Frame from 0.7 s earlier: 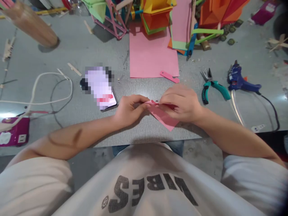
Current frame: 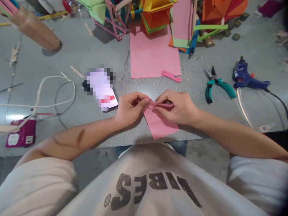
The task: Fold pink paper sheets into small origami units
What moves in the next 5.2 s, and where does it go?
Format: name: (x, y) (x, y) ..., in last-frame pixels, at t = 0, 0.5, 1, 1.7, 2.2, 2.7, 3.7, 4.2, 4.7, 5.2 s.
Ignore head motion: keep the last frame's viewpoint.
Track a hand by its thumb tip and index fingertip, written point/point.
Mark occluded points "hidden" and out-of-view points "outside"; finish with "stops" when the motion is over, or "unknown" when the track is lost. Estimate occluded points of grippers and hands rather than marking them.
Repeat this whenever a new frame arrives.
folded pink origami paper: (159, 116) (160, 111) (160, 111) (158, 110) (159, 109) (159, 109) (160, 106) (163, 97) (165, 106) (162, 105)
left hand: (153, 98)/(150, 102) (157, 103)/(151, 102) (155, 101)/(152, 100) (153, 99)/(149, 101) (151, 97)/(148, 99) (148, 93)/(149, 95) (150, 99)/(146, 103) (145, 90)/(141, 99) (149, 94)/(147, 100) (151, 104)/(151, 95)
right hand: (155, 107)/(158, 106) (156, 105)/(159, 99) (156, 103)/(158, 101) (155, 107)/(156, 93) (157, 104)/(158, 93) (156, 106)/(160, 95) (158, 104)/(161, 88) unknown

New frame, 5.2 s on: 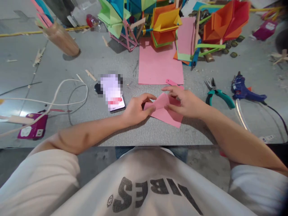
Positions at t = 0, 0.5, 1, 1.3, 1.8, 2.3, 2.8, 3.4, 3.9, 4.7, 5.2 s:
folded pink origami paper: (165, 110) (165, 109) (162, 108) (162, 108) (157, 105) (154, 104) (152, 103) (154, 101) (156, 102) (157, 100) (159, 101)
left hand: (155, 108)/(156, 100) (153, 105)/(155, 101) (149, 104)/(150, 97) (151, 111)/(151, 112) (155, 125)/(160, 115) (156, 128)/(161, 116) (156, 128)/(162, 117) (156, 119)/(157, 111) (157, 118)/(155, 104) (153, 121)/(159, 107) (151, 122)/(154, 101)
right hand: (166, 107)/(160, 91) (165, 105)/(162, 98) (168, 101)/(170, 102) (167, 106)/(166, 99) (169, 105)/(166, 96) (167, 115)/(158, 92) (163, 118)/(158, 113) (161, 115)/(156, 111) (160, 114)/(166, 113) (160, 108)/(169, 111) (163, 110)/(169, 109)

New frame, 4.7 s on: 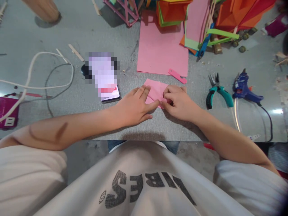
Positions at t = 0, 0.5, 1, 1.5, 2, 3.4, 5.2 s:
folded pink origami paper: (156, 92) (158, 94) (156, 93) (155, 92) (155, 89) (164, 95) (157, 104)
left hand: (150, 115)/(157, 100) (147, 116)/(152, 93) (148, 115)/(150, 89) (156, 134)/(162, 114) (156, 133)/(165, 115) (148, 98)/(153, 95) (153, 113)/(163, 86)
right hand: (159, 102)/(168, 105) (162, 104)/(168, 103) (165, 106)/(168, 98) (165, 104)/(169, 97) (164, 100)/(169, 96) (181, 108)/(177, 92) (159, 116)/(159, 105)

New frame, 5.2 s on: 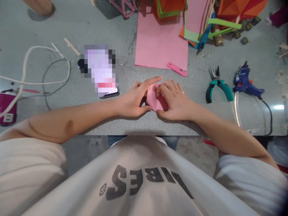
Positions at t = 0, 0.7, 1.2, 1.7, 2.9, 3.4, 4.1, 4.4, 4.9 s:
folded pink origami paper: (156, 98) (157, 102) (157, 102) (160, 100) (162, 100) stops
left hand: (152, 108)/(161, 79) (154, 114)/(163, 87) (156, 114)/(159, 87) (152, 111)/(156, 97) (155, 107)/(155, 100) (156, 108)/(153, 102) (155, 108)/(152, 102) (154, 108)/(149, 104) (155, 108)/(152, 104)
right hand: (158, 111)/(158, 99) (155, 113)/(158, 100) (154, 114)/(159, 101) (159, 106)/(162, 97) (161, 94)/(167, 95) (164, 95)/(167, 96) (155, 95)/(170, 97) (154, 94)/(169, 96) (154, 95)/(168, 94)

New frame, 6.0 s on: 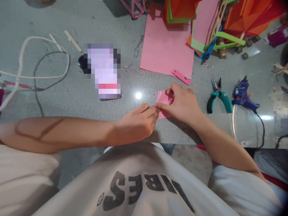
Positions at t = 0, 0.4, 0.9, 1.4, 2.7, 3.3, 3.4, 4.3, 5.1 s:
folded pink origami paper: (166, 105) (169, 105) (169, 105) (171, 105) (170, 90) (167, 87) (165, 89) (167, 91) (170, 92)
left hand: (154, 123)/(158, 115) (154, 122)/(158, 115) (153, 121)/(159, 116) (155, 122)/(156, 116) (160, 103)/(157, 104) (160, 94)/(149, 100) (160, 95)/(149, 96) (159, 98)/(152, 84) (161, 99)/(160, 97)
right hand: (156, 103)/(168, 96) (162, 85)/(170, 83) (166, 104)/(171, 89) (171, 95)/(168, 92) (171, 103)/(177, 80) (169, 93)/(171, 92) (168, 93)/(170, 93) (172, 100)/(176, 94) (175, 98)/(176, 99)

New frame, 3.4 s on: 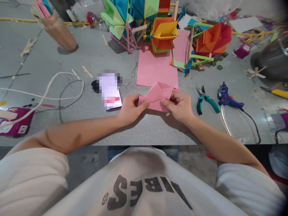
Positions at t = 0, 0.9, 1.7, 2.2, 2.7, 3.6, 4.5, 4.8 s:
folded pink origami paper: (157, 97) (158, 98) (161, 99) (160, 97) (162, 107) (165, 109) stops
left hand: (153, 102)/(145, 105) (152, 104)/(146, 95) (154, 105)/(154, 105) (152, 103)/(154, 103) (155, 113)/(158, 110) (151, 113)/(153, 111) (154, 115)/(155, 117) (153, 113)/(154, 113)
right hand: (160, 101)/(162, 100) (163, 105)/(166, 101) (165, 104)/(166, 104) (163, 102)/(169, 92) (159, 108)/(161, 101) (163, 109)/(168, 110) (160, 111)/(162, 110) (161, 109)/(165, 109)

